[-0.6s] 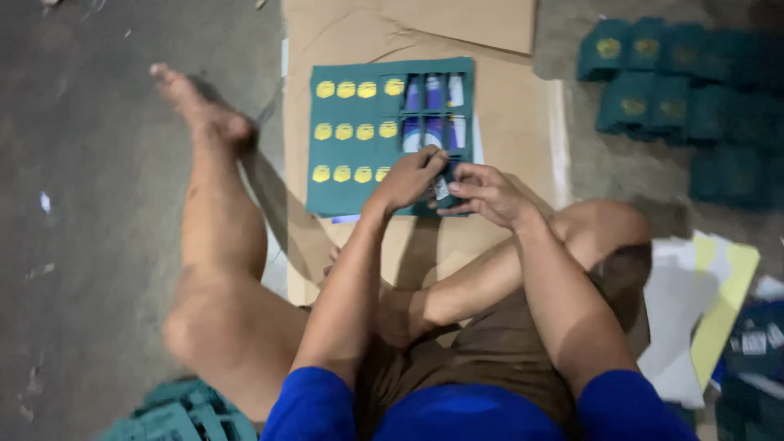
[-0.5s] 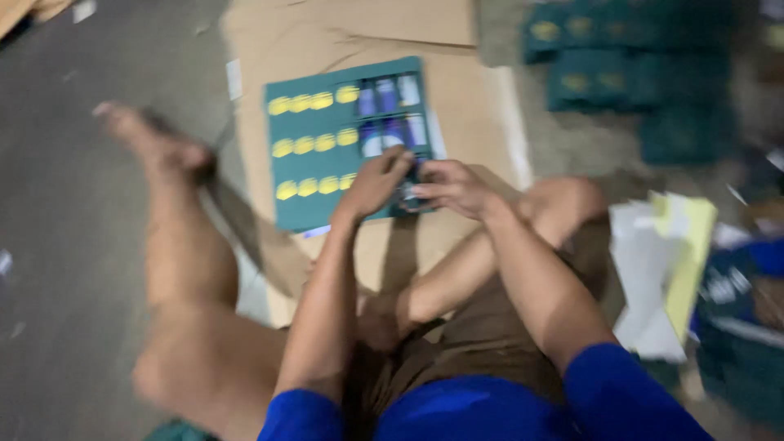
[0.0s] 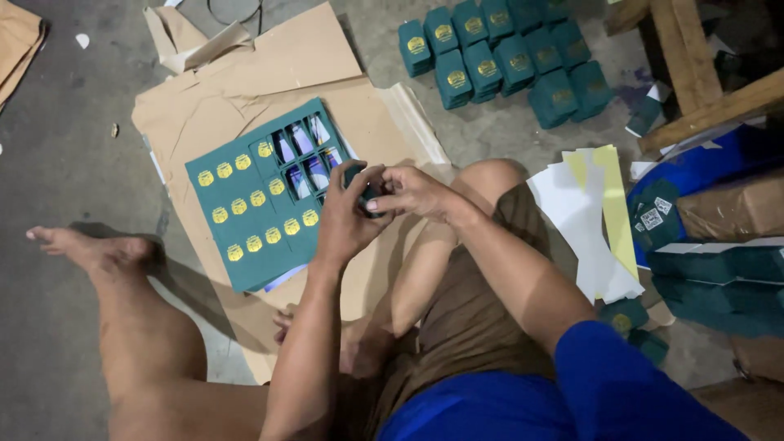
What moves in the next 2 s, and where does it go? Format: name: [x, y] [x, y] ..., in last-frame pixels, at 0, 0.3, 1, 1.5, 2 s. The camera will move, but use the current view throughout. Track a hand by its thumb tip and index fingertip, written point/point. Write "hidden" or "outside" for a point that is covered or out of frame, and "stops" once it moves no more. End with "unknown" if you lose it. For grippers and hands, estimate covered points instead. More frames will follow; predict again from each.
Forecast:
small stack of green tags with gold logo: [365, 190] [376, 188] [520, 111] [535, 98] hidden
left hand: [392, 212]/[378, 168] [417, 218]/[371, 156] [405, 211]/[378, 168] [395, 208]/[378, 175] [178, 221]/[176, 219]
right hand: [372, 204]/[372, 197] [389, 208]/[391, 193] [513, 132]/[526, 116] [519, 120]/[529, 107] [486, 90]/[483, 76]

